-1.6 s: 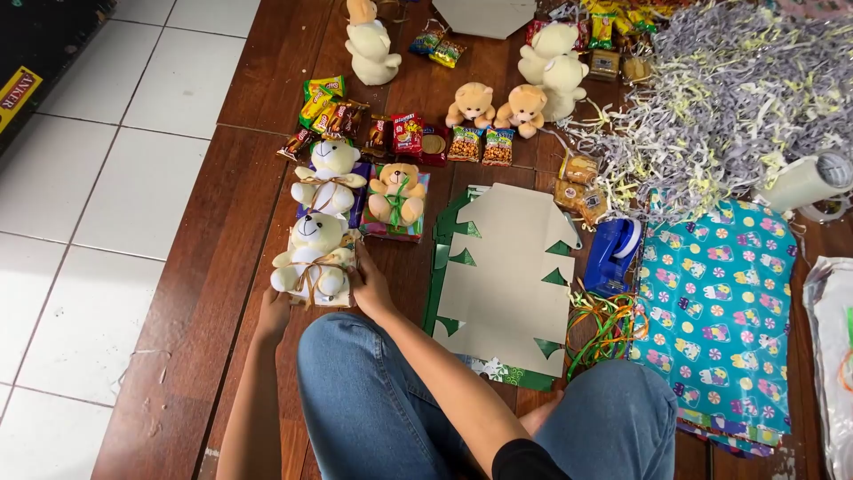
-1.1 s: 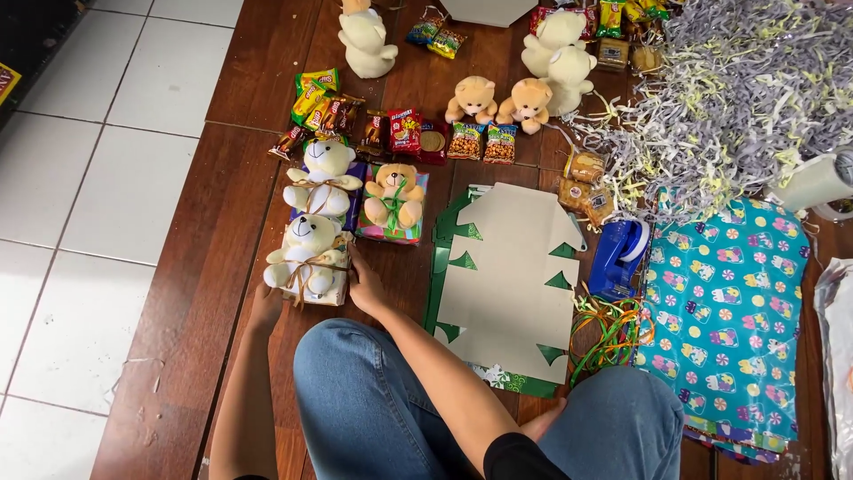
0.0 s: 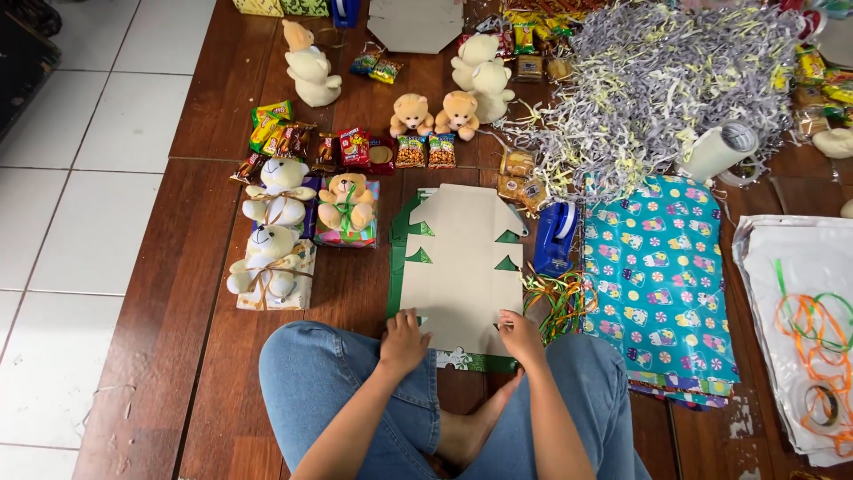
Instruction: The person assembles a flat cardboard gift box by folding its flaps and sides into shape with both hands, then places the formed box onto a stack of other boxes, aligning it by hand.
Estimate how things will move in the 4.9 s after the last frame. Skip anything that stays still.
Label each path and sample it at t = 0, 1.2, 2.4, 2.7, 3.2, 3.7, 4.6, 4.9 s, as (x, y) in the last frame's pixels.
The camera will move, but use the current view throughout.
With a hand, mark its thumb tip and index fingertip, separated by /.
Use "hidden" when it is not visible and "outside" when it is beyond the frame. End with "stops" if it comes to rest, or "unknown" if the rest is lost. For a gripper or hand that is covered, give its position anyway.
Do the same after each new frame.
green floral cardboard box blank with plain inside: (461, 272) (461, 269) (453, 252) (460, 244) (451, 232) (453, 230) (457, 235) (457, 235)
left hand: (430, 336)/(410, 311) (423, 315)/(424, 294) (430, 299)/(419, 271) (432, 301)/(432, 275) (417, 306)/(394, 286) (411, 299)/(395, 279) (417, 292)/(415, 289) (413, 285)/(402, 288)
right hand: (500, 326)/(499, 314) (515, 289)/(516, 284) (504, 280)/(497, 274) (515, 273)/(510, 265) (500, 280)/(507, 259) (506, 293)/(514, 272) (501, 296)/(504, 293) (510, 276)/(522, 278)

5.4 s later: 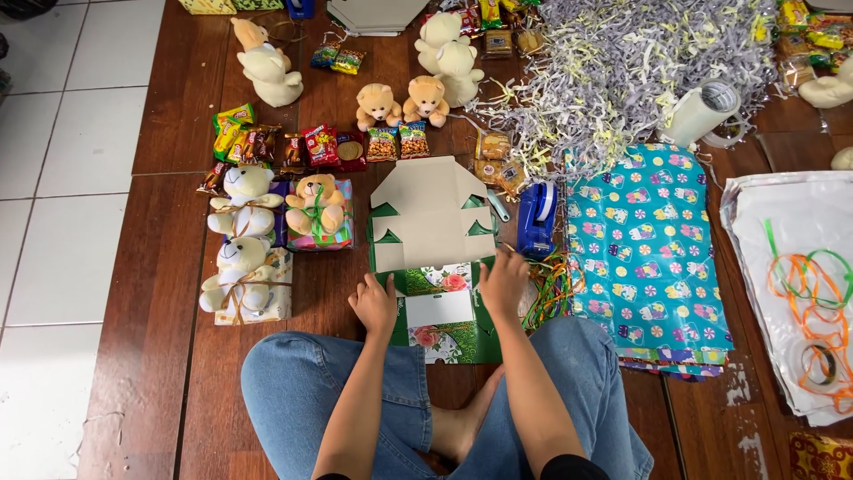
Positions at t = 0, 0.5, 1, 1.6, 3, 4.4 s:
left hand: (390, 276)/(377, 278) (390, 282)/(374, 272) (435, 300)/(423, 275) (441, 310)/(423, 281) (440, 322)/(418, 271) (433, 317)/(419, 269)
right hand: (486, 264)/(498, 254) (434, 293)/(433, 268) (433, 296)/(433, 268) (437, 300)/(434, 274) (430, 290)/(441, 281) (423, 293)/(435, 268)

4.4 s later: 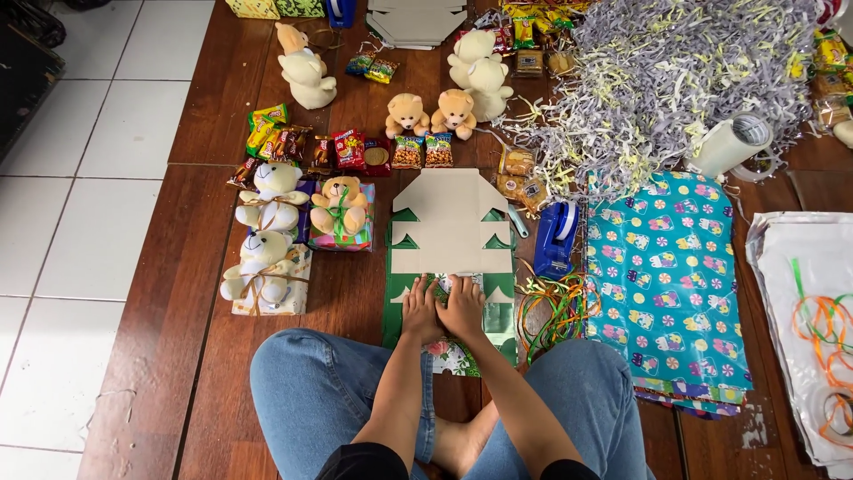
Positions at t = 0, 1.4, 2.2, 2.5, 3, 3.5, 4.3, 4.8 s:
left hand: (445, 327)/(435, 278) (456, 330)/(436, 279) (457, 330)/(437, 278) (457, 329)/(437, 278) (458, 329)/(437, 279) (454, 332)/(442, 290) (411, 312)/(404, 302) (432, 310)/(412, 283)
right hand: (437, 302)/(451, 278) (458, 298)/(480, 270) (478, 291)/(475, 267) (489, 291)/(478, 270) (458, 295)/(465, 264) (462, 294)/(461, 288) (507, 303)/(517, 295) (496, 299)/(517, 277)

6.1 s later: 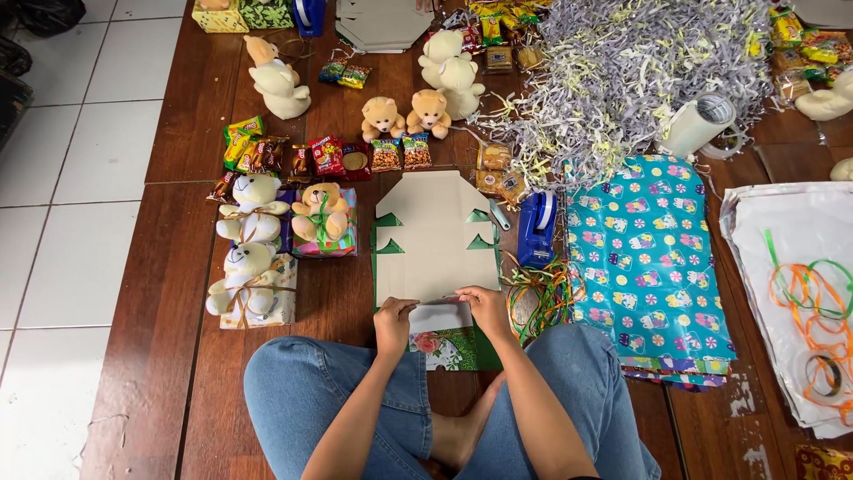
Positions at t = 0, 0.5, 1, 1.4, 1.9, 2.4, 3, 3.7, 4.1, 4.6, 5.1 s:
left hand: (407, 306)/(417, 302) (411, 307)/(417, 304) (420, 303)/(411, 290) (407, 301)/(410, 297) (404, 299)/(410, 300) (406, 298)/(413, 304) (407, 299)/(407, 291) (417, 309)/(415, 293) (419, 309)/(418, 296) (432, 319)/(417, 291) (444, 346)/(418, 295)
right hand: (465, 295)/(455, 293) (465, 294)/(464, 294) (471, 294)/(468, 290) (463, 298)/(466, 279) (469, 293)/(472, 301) (470, 286)/(468, 292) (464, 289)/(465, 280) (465, 288)/(475, 275) (461, 288)/(465, 282) (459, 301)/(460, 281) (442, 303)/(439, 286)

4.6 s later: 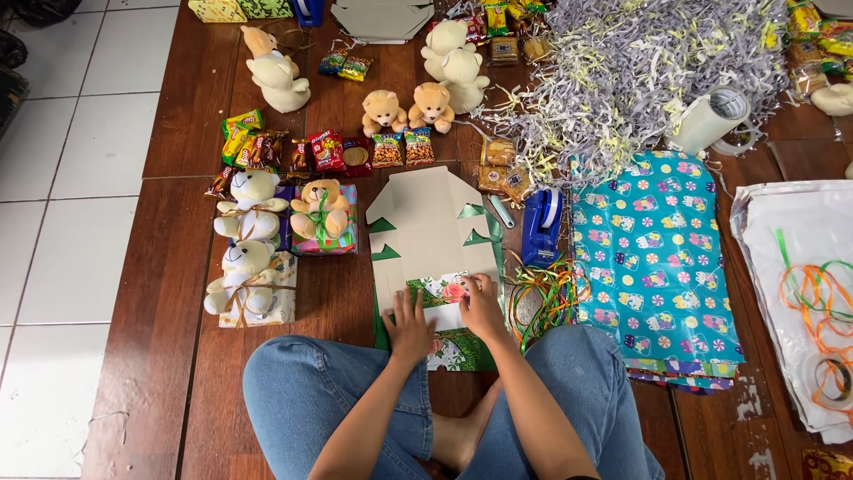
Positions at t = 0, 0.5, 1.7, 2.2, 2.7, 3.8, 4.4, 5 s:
left hand: (435, 318)/(420, 290) (447, 345)/(421, 293) (438, 346)/(429, 293) (441, 346)/(430, 293) (441, 345)/(430, 292) (430, 328)/(409, 289) (399, 306)/(381, 301) (411, 309)/(373, 302)
right hand: (462, 301)/(463, 280) (445, 302)/(442, 285) (434, 302)/(443, 281) (458, 295)/(463, 274) (460, 292)/(490, 262) (433, 296)/(436, 271) stops

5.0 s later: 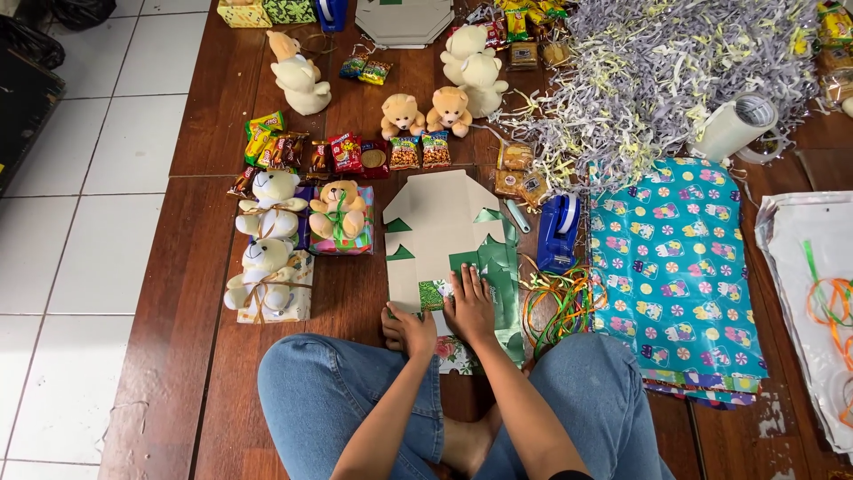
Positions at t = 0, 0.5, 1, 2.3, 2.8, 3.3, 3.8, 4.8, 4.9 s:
left hand: (426, 310)/(388, 302) (436, 297)/(437, 292) (461, 310)/(439, 284) (461, 314)/(444, 286) (473, 344)/(450, 287) (477, 340)/(456, 292) (478, 338)/(455, 289) (407, 299)/(407, 284) (406, 307)/(410, 283)
right hand: (445, 299)/(452, 271) (445, 297)/(452, 271) (448, 296)/(449, 270) (459, 296)/(447, 272) (464, 297)/(449, 271) (460, 298)/(446, 273) stops

